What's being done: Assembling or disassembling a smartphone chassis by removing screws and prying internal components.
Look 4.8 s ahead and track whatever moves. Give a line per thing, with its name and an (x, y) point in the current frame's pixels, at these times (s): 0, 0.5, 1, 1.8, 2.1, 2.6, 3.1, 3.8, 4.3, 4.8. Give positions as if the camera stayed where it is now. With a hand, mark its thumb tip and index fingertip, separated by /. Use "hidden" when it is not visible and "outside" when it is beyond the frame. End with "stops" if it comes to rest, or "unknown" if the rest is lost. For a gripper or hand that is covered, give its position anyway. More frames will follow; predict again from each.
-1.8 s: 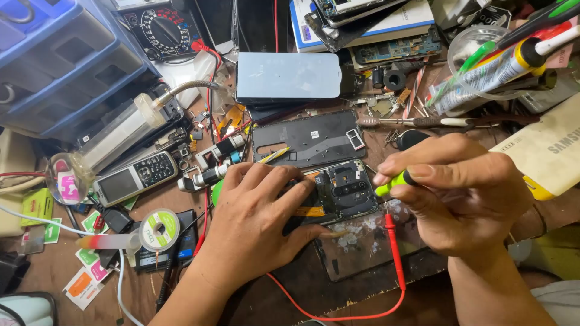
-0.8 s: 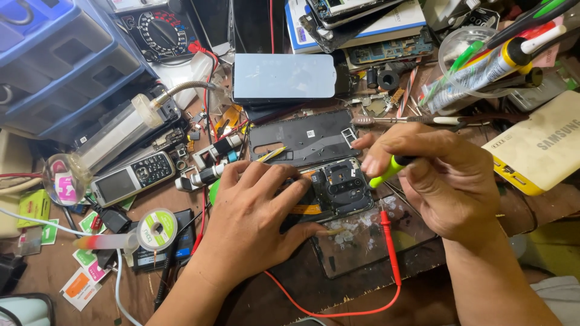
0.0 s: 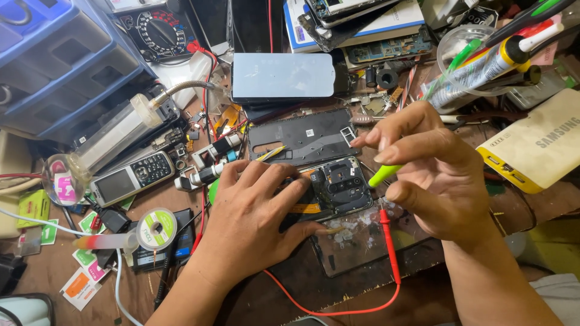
neon green precision screwdriver: (383, 174) (382, 167) (382, 169) (384, 169) (383, 170) (382, 168) (415, 134) (356, 119) (347, 121) (353, 118)
left hand: (329, 223)/(306, 185) (329, 223)/(306, 185) (330, 228)/(302, 189) (330, 227)/(304, 186) (331, 228)/(304, 187) (330, 227)/(303, 188) (332, 232)/(305, 185) (322, 191)/(293, 132) (321, 192)/(292, 133) (321, 190)/(289, 137)
right hand: (393, 192)/(388, 162) (405, 158)/(391, 140) (401, 172)/(394, 152) (398, 164)/(396, 148) (395, 165)/(396, 148) (387, 185)/(384, 146) (426, 121)/(459, 92) (363, 110)/(397, 100) (351, 116)/(381, 104) (361, 111)/(391, 100)

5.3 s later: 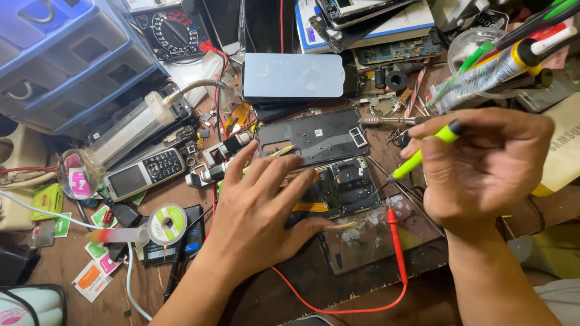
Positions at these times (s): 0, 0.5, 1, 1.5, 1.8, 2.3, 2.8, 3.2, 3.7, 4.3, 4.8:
neon green precision screwdriver: (418, 158) (408, 169) (405, 168) (403, 171) (405, 183) (400, 182) (397, 180) (397, 181) (394, 176) (397, 179) (393, 172)
left hand: (339, 221)/(315, 174) (330, 222)/(314, 181) (327, 220)/(312, 183) (329, 220)/(312, 184) stops
right hand: (428, 134)/(471, 125) (410, 151)/(437, 131) (410, 148)/(441, 133) (404, 156)/(444, 138) (393, 187)/(436, 166) (417, 184)/(430, 169) (419, 182)/(415, 161) (419, 201)/(419, 165) (423, 165)/(414, 153) (409, 188)/(419, 158) (406, 172)/(413, 145)

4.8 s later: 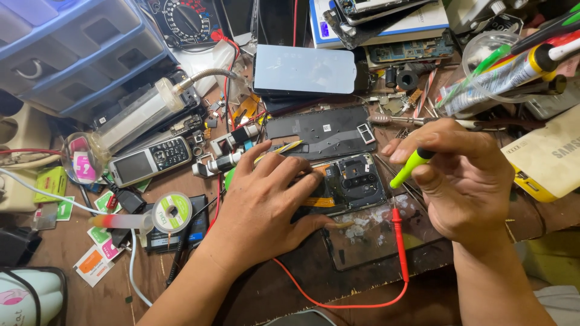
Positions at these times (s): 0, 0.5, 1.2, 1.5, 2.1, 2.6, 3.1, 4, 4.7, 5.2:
neon green precision screwdriver: (406, 170) (407, 169) (408, 170) (412, 172) (410, 178) (407, 178) (407, 178) (411, 127) (376, 124) (378, 124)
left hand: (335, 215)/(317, 181) (335, 216)/(317, 181) (335, 222)/(318, 181) (335, 223)/(317, 182) (335, 220)/(315, 184) (334, 221)/(319, 181) (333, 221)/(318, 181) (339, 196)/(316, 135) (343, 189)/(320, 131) (342, 188)/(321, 132)
right hand: (418, 171)/(428, 144) (418, 175)/(420, 140) (420, 164)/(431, 133) (417, 173)/(437, 139) (409, 194)/(429, 153) (414, 180)/(426, 148) (400, 198)/(421, 152) (411, 121)/(472, 109) (376, 122)/(418, 109) (380, 122)/(421, 109)

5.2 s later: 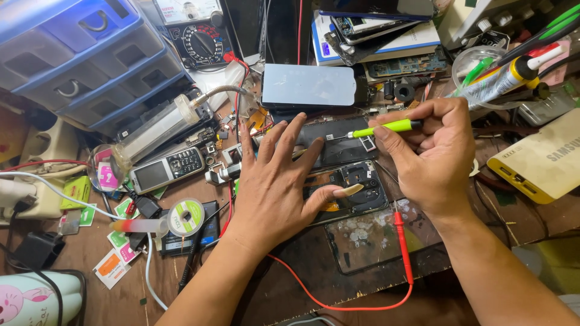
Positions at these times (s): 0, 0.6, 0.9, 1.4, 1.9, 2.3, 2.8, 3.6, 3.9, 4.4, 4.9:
neon green precision screwdriver: (374, 130) (414, 132) (446, 149) (411, 174) (409, 173) (404, 181) (392, 190) (388, 187) (388, 186) (393, 178) (394, 184)
left hand: (343, 190)/(323, 140) (339, 184)/(323, 138) (342, 195)/(326, 145) (339, 222)/(324, 176) (338, 222)/(323, 177) (337, 222)/(322, 179) (338, 221)/(319, 180) (336, 222)/(322, 178) (334, 223)/(316, 182) (335, 220)/(318, 180) (335, 220)/(323, 177)
right hand: (376, 128)/(413, 116) (416, 126)/(469, 122) (458, 136)/(511, 124) (404, 171)/(449, 148) (405, 167)/(452, 145) (401, 176)/(443, 158) (388, 201)/(414, 177) (412, 184)/(395, 174) (416, 184)/(407, 169) (414, 188)/(409, 159) (399, 192)/(406, 167)

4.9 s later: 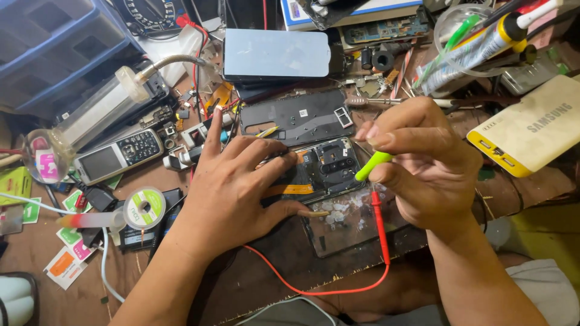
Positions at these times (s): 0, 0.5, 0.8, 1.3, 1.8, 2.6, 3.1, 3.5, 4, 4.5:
neon green precision screwdriver: (371, 166) (369, 160) (370, 158) (369, 165) (367, 158) (374, 153) (388, 107) (358, 103) (355, 106) (361, 104)
left hand: (311, 205)/(296, 159) (311, 206)/(289, 163) (311, 207)/(289, 163) (310, 207)/(290, 162) (311, 207)/(289, 162) (311, 206)/(292, 160) (313, 185)/(285, 129) (320, 173)/(297, 112) (323, 175)/(301, 117) (321, 175)/(301, 123)
right hand: (376, 174)/(384, 146) (389, 162)/(387, 130) (396, 150)/(385, 127) (384, 164)/(387, 142) (389, 166)/(382, 128) (372, 161)/(389, 111) (390, 99)/(443, 90) (360, 99)/(398, 86) (355, 103)/(392, 87) (361, 100)/(400, 85)

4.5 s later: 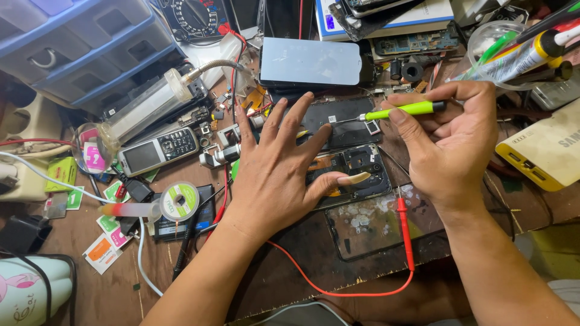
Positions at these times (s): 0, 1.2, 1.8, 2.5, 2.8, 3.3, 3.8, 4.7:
neon green precision screwdriver: (391, 112) (404, 159) (383, 178) (372, 169) (373, 170) (379, 170) stops
left hand: (349, 178)/(329, 128) (337, 207)/(320, 176) (336, 205)/(317, 179) (338, 206)/(318, 181) (336, 205)/(317, 181) (335, 208)/(319, 178) stops
right hand: (391, 109)/(432, 96) (395, 162)/(447, 132) (365, 191)/(401, 160) (393, 158)/(383, 159) (394, 162)/(380, 153) (399, 166)/(393, 155) (396, 182)/(388, 151) (390, 161)/(392, 143)

